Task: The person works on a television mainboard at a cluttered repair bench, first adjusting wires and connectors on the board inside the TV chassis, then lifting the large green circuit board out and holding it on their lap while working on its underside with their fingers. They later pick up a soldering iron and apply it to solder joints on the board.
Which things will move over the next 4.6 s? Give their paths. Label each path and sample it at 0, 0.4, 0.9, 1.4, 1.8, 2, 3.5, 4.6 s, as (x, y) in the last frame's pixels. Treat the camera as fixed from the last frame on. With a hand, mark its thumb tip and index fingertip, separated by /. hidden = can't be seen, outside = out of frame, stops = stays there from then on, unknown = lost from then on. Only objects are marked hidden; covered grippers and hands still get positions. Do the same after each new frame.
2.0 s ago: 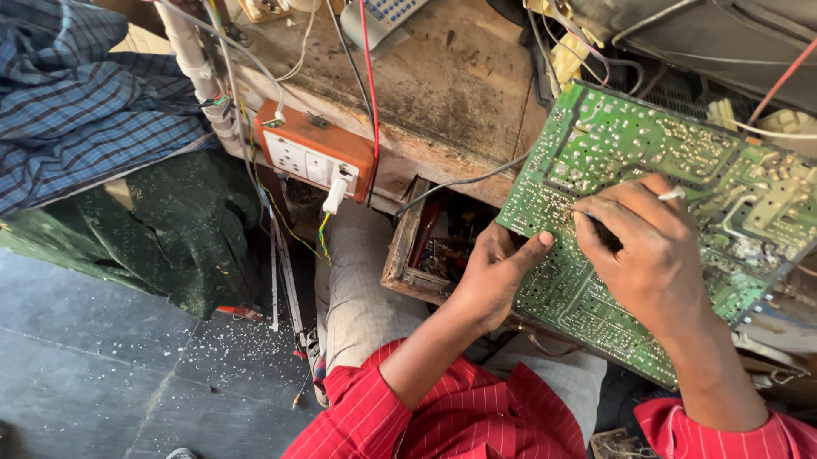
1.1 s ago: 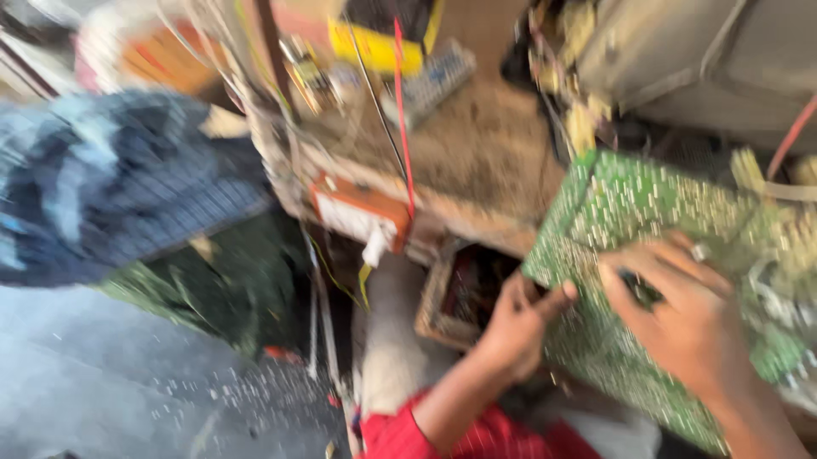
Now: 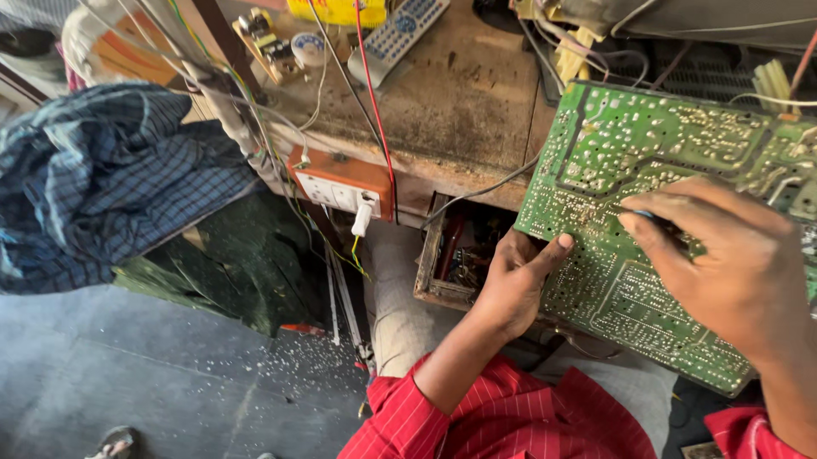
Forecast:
small blue scraper blade: (642, 214) (613, 223) stops
right hand: (631, 222)/(637, 205) (594, 225)/(599, 214) (596, 219)/(599, 209) (594, 222)/(597, 212) (595, 216)/(599, 208) (592, 212)/(595, 205) (602, 225)/(601, 212) (597, 221)/(598, 209)

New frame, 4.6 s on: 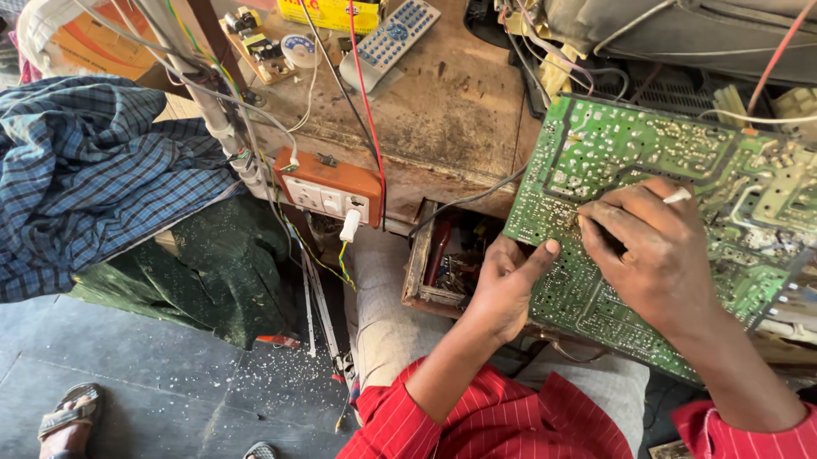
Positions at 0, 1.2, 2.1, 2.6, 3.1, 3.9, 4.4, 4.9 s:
small blue scraper blade: (597, 227) (601, 229) (603, 228) (608, 214) (590, 220) (584, 225) (587, 220) (619, 208)
right hand: (583, 226)/(585, 214) (586, 222)/(587, 216) (585, 223)/(587, 217) (593, 218)/(598, 205) (586, 218)/(587, 215) (584, 225)/(583, 216) (583, 222)/(586, 215) (604, 216)/(610, 197)

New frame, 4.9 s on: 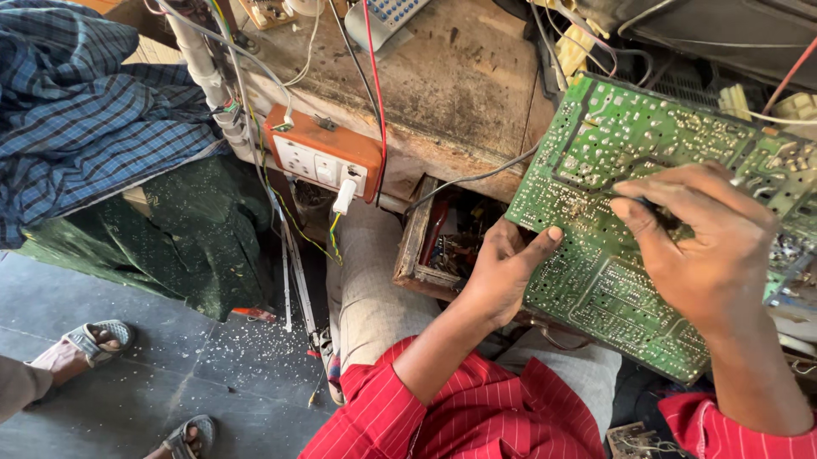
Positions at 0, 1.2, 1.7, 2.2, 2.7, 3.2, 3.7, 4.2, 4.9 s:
small blue scraper blade: (631, 198) (624, 245) (614, 234) (610, 229) (603, 218) (611, 213) (613, 203) (606, 199) (593, 205)
right hand: (614, 205)/(623, 186) (600, 224)/(601, 211) (596, 221)/(597, 208) (594, 221)/(595, 207) (596, 217)/(595, 203) (600, 217)/(594, 204) (602, 212)/(591, 198) (591, 210)/(587, 199) (591, 205)/(596, 195)

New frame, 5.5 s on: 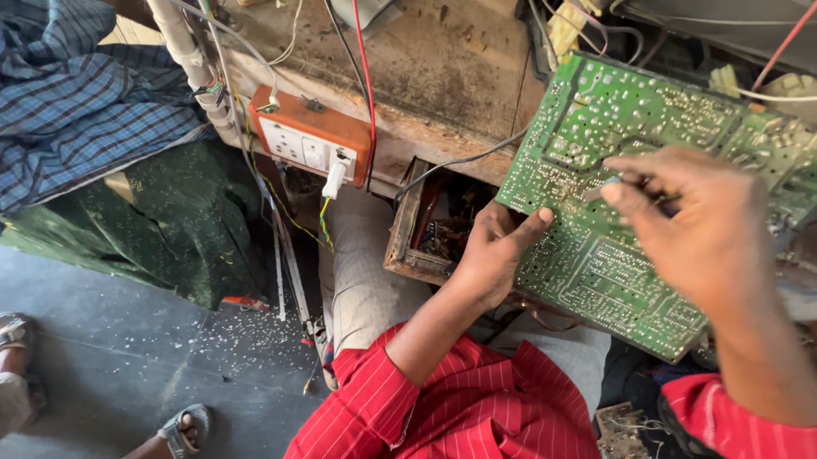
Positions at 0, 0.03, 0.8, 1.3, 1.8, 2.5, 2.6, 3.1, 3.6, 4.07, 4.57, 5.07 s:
large green circuit board: (657, 199) (657, 198) (657, 205) (659, 207) (655, 209) (656, 212) (657, 211) (654, 208) (657, 207) (658, 211) (607, 210) (561, 204)
small blue scraper blade: (609, 185) (608, 184) (579, 206) (579, 204) (577, 204) (582, 272) (581, 272) (580, 203) (586, 202) (692, 221) (790, 238) outside
left hand: (547, 213)/(541, 210) (545, 214)/(540, 211) (545, 215)/(543, 199) (545, 215)/(547, 197) (546, 216)/(544, 192) (545, 216)/(537, 199) (545, 216)/(539, 197) (545, 216)/(542, 199) (547, 216)/(543, 198) (544, 218)/(539, 201) (507, 227)/(508, 210) (492, 210)/(494, 206)
right hand: (610, 186)/(610, 159) (608, 190)/(606, 163) (575, 210)/(580, 200) (573, 210)/(578, 198) (569, 206)/(576, 205) (572, 205)/(573, 202) (573, 203)/(572, 201) (577, 204)/(579, 198) (580, 204)/(580, 193) (586, 186)/(553, 179) outside outside

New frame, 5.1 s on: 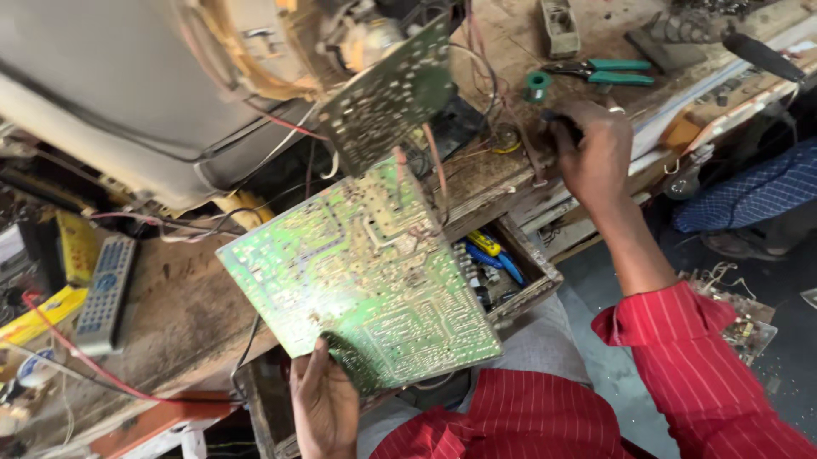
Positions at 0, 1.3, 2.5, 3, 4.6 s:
large green circuit board: (364, 278) (386, 264) (370, 262) (372, 272) (371, 271)
black-handled soldering iron: (753, 54) hidden (504, 197) (665, 161) (663, 174)
left hand: (313, 342)/(313, 338) (326, 331)/(326, 318) (327, 330)/(325, 302) (325, 341)/(323, 343) (322, 345)/(318, 331)

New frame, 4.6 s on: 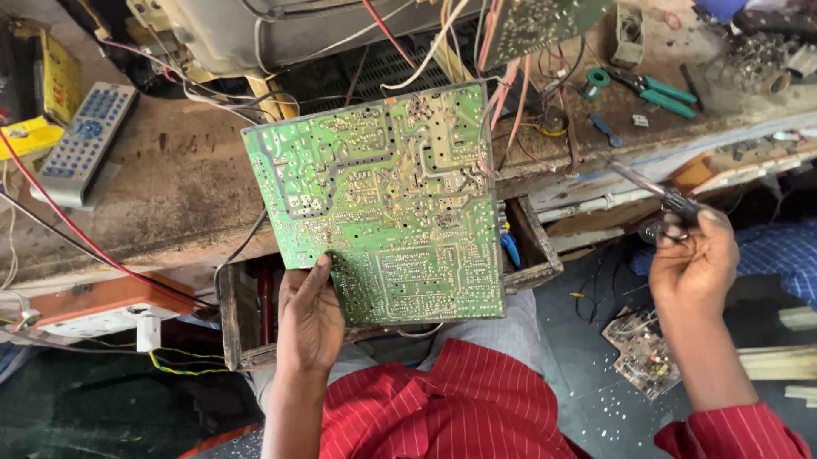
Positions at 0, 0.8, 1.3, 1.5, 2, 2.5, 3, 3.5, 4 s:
large green circuit board: (389, 208) (391, 208) (406, 202) (411, 192) (403, 181) (396, 178) stops
black-handled soldering iron: (677, 203) (652, 138) hidden hidden hidden (430, 199) (413, 199) stops
left hand: (319, 265)/(319, 250) (320, 262)/(315, 263) (326, 255)/(329, 237) (329, 252)/(337, 232) (335, 246)/(340, 222) (336, 240)/(339, 216) stops
right hand: (700, 216)/(692, 216) (681, 141)/(670, 155) (635, 153)/(627, 162) unknown

